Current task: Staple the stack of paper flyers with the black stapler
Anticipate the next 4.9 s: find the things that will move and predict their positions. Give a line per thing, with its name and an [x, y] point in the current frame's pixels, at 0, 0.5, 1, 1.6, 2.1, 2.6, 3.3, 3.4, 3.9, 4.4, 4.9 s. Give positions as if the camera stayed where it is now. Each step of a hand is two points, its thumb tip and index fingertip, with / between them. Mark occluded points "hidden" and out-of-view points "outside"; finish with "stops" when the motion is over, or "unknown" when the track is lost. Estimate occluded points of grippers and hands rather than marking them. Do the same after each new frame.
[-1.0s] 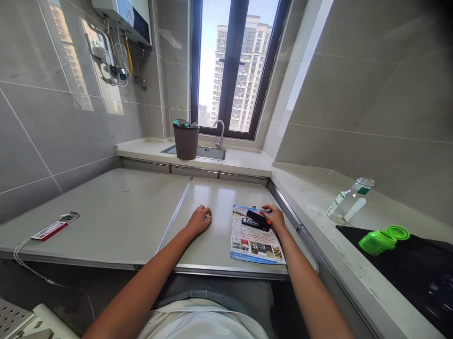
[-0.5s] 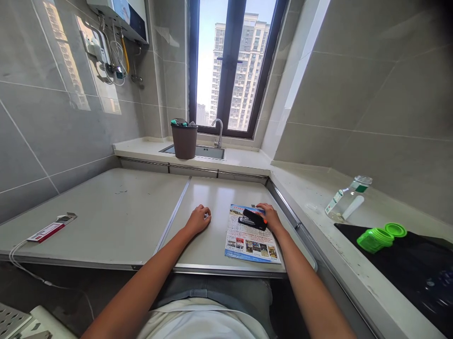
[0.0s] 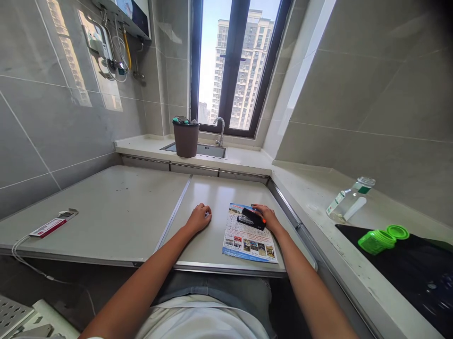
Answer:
black stapler: [252, 218] [225, 216] [199, 214] [199, 215] [199, 215] [199, 215] [199, 215] [198, 215] [216, 216] [226, 217] [226, 215]
stack of colorful paper flyers: [249, 234] [221, 231] [193, 231] [191, 230] [191, 230] [191, 230] [191, 230] [191, 230] [212, 231] [224, 232] [225, 232]
left hand: [209, 215]/[211, 215] [191, 203]/[192, 204] [183, 208]/[186, 204] [183, 208]/[185, 204] [182, 208]/[184, 203] [182, 208]/[184, 204] [181, 207]/[183, 201] [181, 206]/[183, 201] [188, 208]/[190, 208] [210, 225]/[213, 214] [211, 222]/[213, 219]
right hand: [255, 211]/[251, 209] [230, 208]/[225, 206] [201, 205]/[195, 203] [257, 206]/[257, 211] [256, 209]/[258, 214] [256, 208]/[258, 213] [206, 214]/[208, 205] [199, 217]/[201, 206] [217, 221]/[218, 216] [227, 223]/[226, 211] [228, 219]/[226, 213]

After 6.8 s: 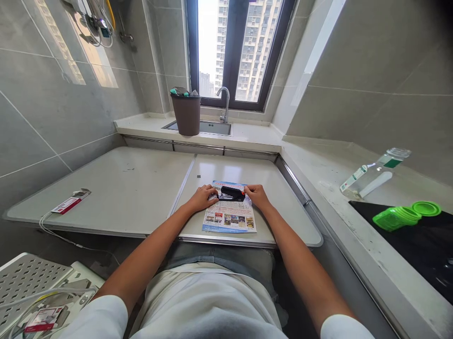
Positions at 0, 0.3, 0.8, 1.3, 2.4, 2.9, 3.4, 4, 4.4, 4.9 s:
black stapler: [231, 194] [231, 194] [231, 193] [230, 193] [229, 191] [239, 184] [233, 193] stops
left hand: [217, 199]/[218, 196] [217, 199]/[218, 194] [217, 193]/[217, 192] [217, 188]/[217, 187] [215, 189]/[216, 191] [217, 190]/[216, 194] [219, 199]/[216, 204] [219, 198]/[217, 202] [222, 201]/[219, 207] [223, 206]/[224, 208]
right hand: [245, 188]/[252, 196] [244, 185]/[247, 195] [232, 196]/[236, 193] [233, 197]/[232, 193] [241, 195]/[230, 186] [242, 190]/[240, 182] [231, 198]/[235, 196] [231, 200]/[235, 199] [234, 194]/[233, 190] [227, 205]/[218, 201]

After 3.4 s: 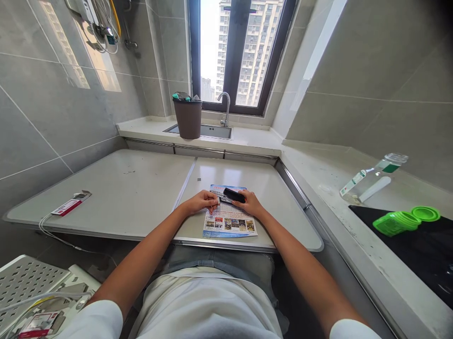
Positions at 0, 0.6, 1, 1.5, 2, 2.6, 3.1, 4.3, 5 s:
small strip of staples: [199, 179] [199, 179] [199, 179] [199, 179] [199, 179] [199, 179] hidden [214, 193] hidden
left hand: [220, 202]/[216, 207] [220, 202]/[217, 205] [222, 204]/[219, 211] [224, 209]/[224, 211] [195, 186]/[198, 187] [199, 190]/[198, 185] [200, 187]/[204, 187] [214, 194]/[212, 195] [215, 199]/[218, 198]
right hand: [231, 202]/[235, 199] [231, 203]/[235, 202] [235, 197]/[233, 194] [227, 209]/[219, 204] [256, 184]/[255, 184] [256, 192]/[253, 193] [257, 194]/[252, 193] [232, 204]/[231, 195] [231, 204]/[231, 199]

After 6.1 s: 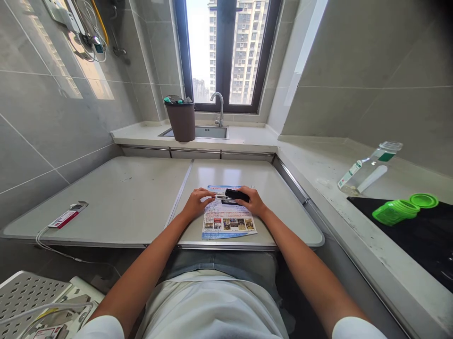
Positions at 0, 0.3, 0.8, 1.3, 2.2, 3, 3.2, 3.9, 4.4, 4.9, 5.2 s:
black stapler: [236, 197] [237, 197] [231, 200] [256, 187] [247, 192] [246, 194] [245, 194] [242, 194] [240, 195] [247, 191] [253, 185]
stack of colorful paper flyers: [229, 212] [229, 212] [229, 212] [223, 207] stops
right hand: [234, 199]/[234, 193] [235, 201]/[234, 196] [229, 204]/[229, 198] [256, 188]/[255, 182] [245, 192]/[243, 188] [242, 194]/[236, 188] [241, 193]/[236, 188] [238, 194]/[232, 189] [238, 198]/[231, 195] [249, 194]/[246, 191] [254, 188]/[254, 185]

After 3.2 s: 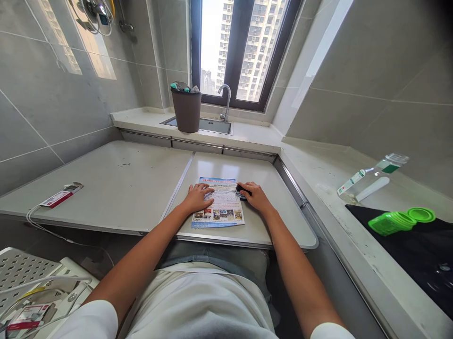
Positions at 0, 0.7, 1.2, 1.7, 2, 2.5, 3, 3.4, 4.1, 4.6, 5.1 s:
black stapler: [244, 191] [241, 191] [239, 192] [246, 189] [253, 183] [219, 190] [255, 200] stops
stack of colorful paper flyers: [218, 202] [218, 203] [219, 202] [219, 203] [219, 203] [217, 204] [254, 214] stops
left hand: [212, 199]/[214, 191] [213, 200]/[214, 191] [213, 200]/[215, 191] [213, 199]/[214, 191] [212, 196]/[213, 191] [199, 186]/[198, 188] stops
right hand: [241, 190]/[236, 184] [238, 191]/[232, 185] [237, 195]/[230, 191] [248, 192]/[246, 188] [254, 186]/[254, 183] [219, 194]/[219, 190] [250, 203]/[252, 194] [274, 191]/[273, 193] stops

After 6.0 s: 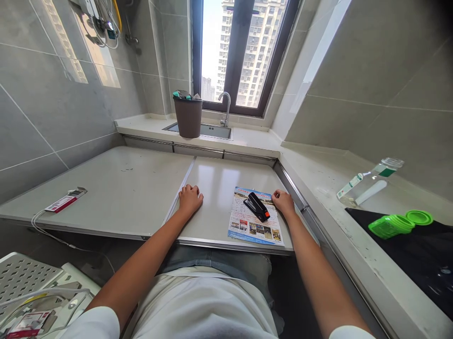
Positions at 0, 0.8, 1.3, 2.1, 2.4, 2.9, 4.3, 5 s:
black stapler: [258, 206] [258, 206] [258, 206] [258, 206] [253, 206] [225, 201] [206, 197] [204, 197]
stack of colorful paper flyers: [255, 217] [255, 217] [255, 217] [255, 217] [250, 217] [221, 210] [202, 208] [202, 208]
left hand: [200, 194]/[199, 195] [200, 194]/[199, 195] [200, 194]/[198, 195] [200, 195]/[199, 195] [200, 194]/[199, 195] [189, 188]/[192, 188] [180, 191]/[185, 190] [181, 191]/[186, 190]
right hand: [273, 196]/[272, 198] [259, 193]/[258, 193] [255, 197]/[251, 192] [253, 197]/[248, 193] [251, 197]/[245, 193] [223, 191]/[219, 188] [260, 189]/[257, 189] [201, 200]/[203, 195]

